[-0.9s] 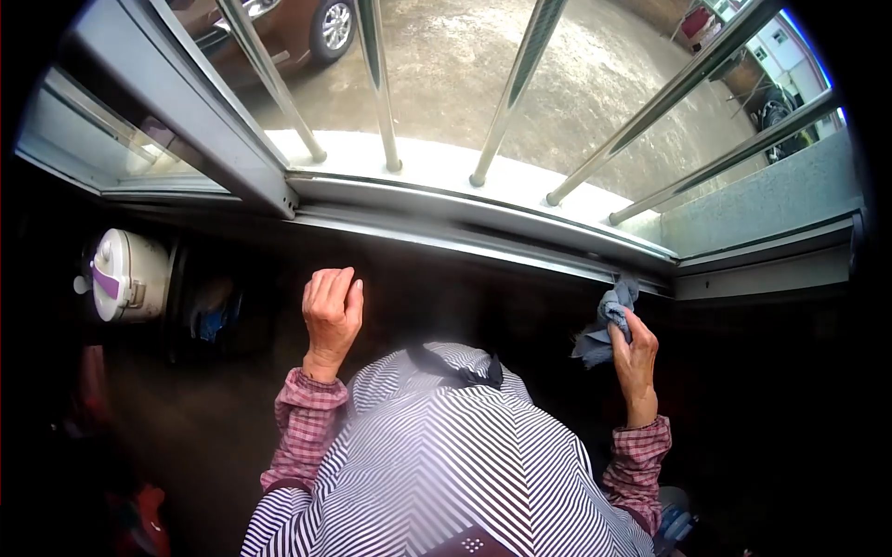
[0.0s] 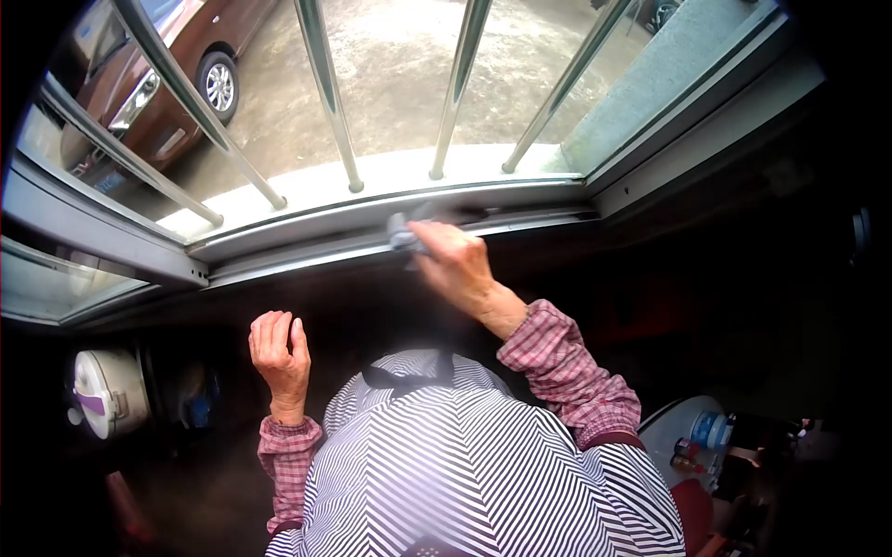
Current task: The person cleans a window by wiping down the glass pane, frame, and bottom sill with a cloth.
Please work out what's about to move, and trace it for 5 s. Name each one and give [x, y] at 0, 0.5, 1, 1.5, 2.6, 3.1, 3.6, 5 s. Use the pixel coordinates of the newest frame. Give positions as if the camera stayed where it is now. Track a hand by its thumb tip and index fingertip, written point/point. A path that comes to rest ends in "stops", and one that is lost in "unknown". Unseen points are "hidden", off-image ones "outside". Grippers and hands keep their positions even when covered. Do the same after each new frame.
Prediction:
blue-gray cleaning cloth: [404, 237] [543, 249] [414, 281] hidden [321, 293] [440, 320] [501, 306] [323, 303]
left hand: [293, 321]/[289, 315] [289, 319]/[284, 312] [320, 309]/[313, 301] [275, 323]/[272, 320] [360, 342]/[351, 281] [393, 328]/[400, 309] [443, 328]/[442, 325] [277, 283]/[268, 289]
right hand: [417, 253]/[413, 224] [560, 236]/[569, 213] [424, 291]/[425, 250] unknown

